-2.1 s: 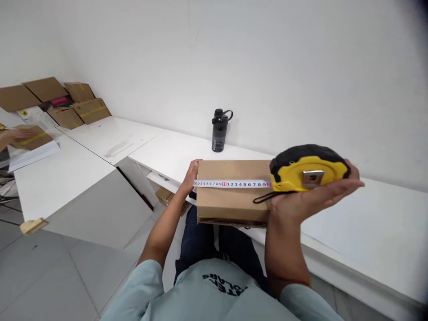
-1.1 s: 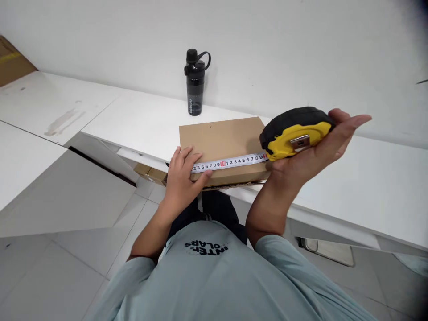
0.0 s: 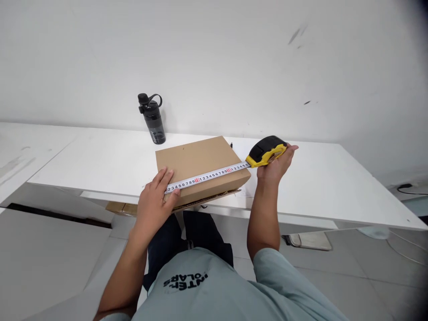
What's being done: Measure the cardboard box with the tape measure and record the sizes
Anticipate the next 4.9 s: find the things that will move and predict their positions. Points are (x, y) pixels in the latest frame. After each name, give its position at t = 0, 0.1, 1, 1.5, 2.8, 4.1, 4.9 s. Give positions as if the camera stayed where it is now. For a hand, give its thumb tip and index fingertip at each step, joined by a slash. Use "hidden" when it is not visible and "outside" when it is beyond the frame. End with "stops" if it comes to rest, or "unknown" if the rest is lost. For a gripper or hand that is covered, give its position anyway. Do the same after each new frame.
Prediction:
yellow and black tape measure: (267, 152) (265, 151) (263, 149) (259, 151) (251, 147) (243, 145) (238, 155)
right hand: (298, 146)/(280, 147) (299, 146)/(280, 148) (292, 144)/(273, 143) (286, 144)/(270, 143) (267, 136)/(257, 145) (254, 132)/(253, 132) (255, 141)/(250, 141)

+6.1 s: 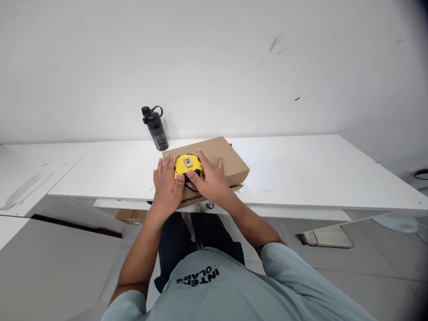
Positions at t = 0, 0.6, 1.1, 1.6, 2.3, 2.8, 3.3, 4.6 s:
brown cardboard box: (207, 167) (207, 167) (207, 167) (207, 167) (207, 167) (198, 151) stops
yellow and black tape measure: (188, 167) (186, 167) (185, 167) (189, 165) (181, 161) (176, 141) stops
red and black pen: (230, 145) (230, 145) (230, 145) (238, 143) (249, 140) (247, 144) (250, 151) (245, 154)
white paper with handwriting: (247, 188) (247, 188) (247, 188) (247, 188) (247, 188) (250, 172) (256, 186) (251, 191)
left hand: (183, 173)/(177, 158) (188, 178)/(182, 164) (187, 176)/(180, 162) (190, 177)/(185, 159) (178, 173)/(173, 162) (177, 147)/(167, 139) stops
right hand: (185, 169)/(193, 150) (255, 137)/(253, 135) (227, 153)/(221, 149) (234, 159)/(230, 155) (240, 132)/(234, 145) (239, 140)/(239, 148) (234, 148)/(235, 159) (231, 154)/(235, 161)

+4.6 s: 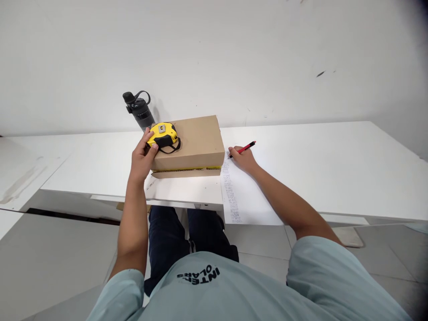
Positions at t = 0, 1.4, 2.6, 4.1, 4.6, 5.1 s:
yellow and black tape measure: (163, 136) (162, 141) (164, 139) (168, 158) (162, 150) (161, 144)
left hand: (159, 146)/(154, 132) (151, 153)/(153, 141) (152, 148)/(155, 136) (149, 163)/(154, 151) (149, 153)/(154, 141) (137, 154)/(139, 141)
right hand: (228, 148)/(233, 157) (230, 148)/(233, 158) (233, 146)/(234, 157) (244, 150)/(251, 137) (164, 137)/(172, 121) (151, 153)/(159, 123)

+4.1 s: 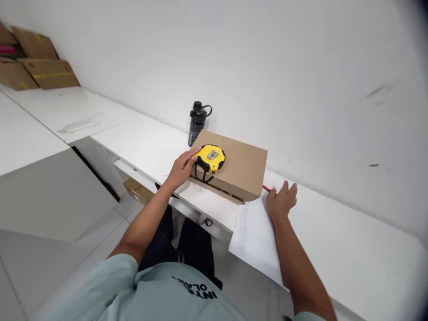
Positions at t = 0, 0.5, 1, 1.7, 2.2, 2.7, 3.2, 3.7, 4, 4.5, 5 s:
yellow and black tape measure: (211, 158) (209, 149) (210, 144) (252, 154) (277, 158) (272, 159) (268, 158) (272, 159) (281, 168) (282, 170) (298, 176)
left hand: (196, 154)/(201, 147) (196, 146)/(204, 139) (187, 142)/(194, 133) (161, 137)/(160, 133) (188, 146)/(187, 141) (198, 155)/(190, 143) (196, 154)/(191, 145) (201, 147)/(191, 138) (199, 149)/(193, 141) (198, 147)/(201, 146) (196, 147)/(201, 146)
right hand: (272, 189)/(283, 181) (222, 140)/(230, 132) (201, 147)/(218, 128) (248, 165)/(280, 132) (267, 162)/(282, 143) (263, 161)/(271, 152) (276, 141)/(277, 147) (298, 149)/(287, 143) (308, 172)/(310, 161) (306, 171)/(292, 164) (333, 182)/(312, 170)

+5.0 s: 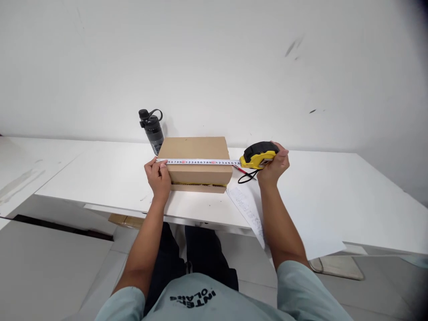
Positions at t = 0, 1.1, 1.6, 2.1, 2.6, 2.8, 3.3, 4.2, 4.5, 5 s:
brown cardboard box: (195, 162) (195, 162) (195, 162) (200, 170) (196, 174) (194, 178) (181, 189) (184, 195) stops
yellow and black tape measure: (260, 156) (252, 160) (269, 163) (261, 165) (255, 160) (253, 161) (245, 165) (261, 162) (258, 162) (235, 162)
left hand: (162, 166)/(166, 162) (164, 166)/(159, 154) (166, 169)/(164, 162) (178, 179)/(167, 169) (176, 153)/(170, 146) (172, 157)/(156, 148) (157, 175)/(140, 171) (175, 171)/(176, 155) (174, 169)/(174, 154) (175, 169)/(172, 152)
right hand: (289, 151)/(270, 143) (280, 157)/(261, 152) (286, 171)/(305, 159) (263, 172)/(292, 154) (280, 160)/(269, 148) (277, 160)/(266, 148) (263, 172)/(259, 155) (292, 160)/(287, 150) (285, 162)/(283, 151) (250, 169)/(252, 159)

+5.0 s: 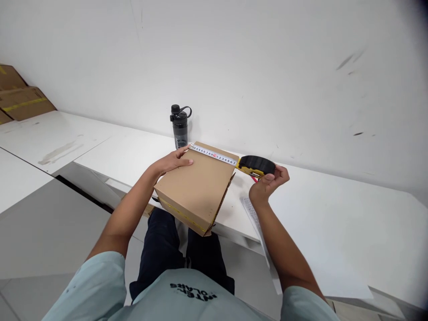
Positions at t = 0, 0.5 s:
right hand: (271, 177)/(275, 168) (273, 167)/(268, 166)

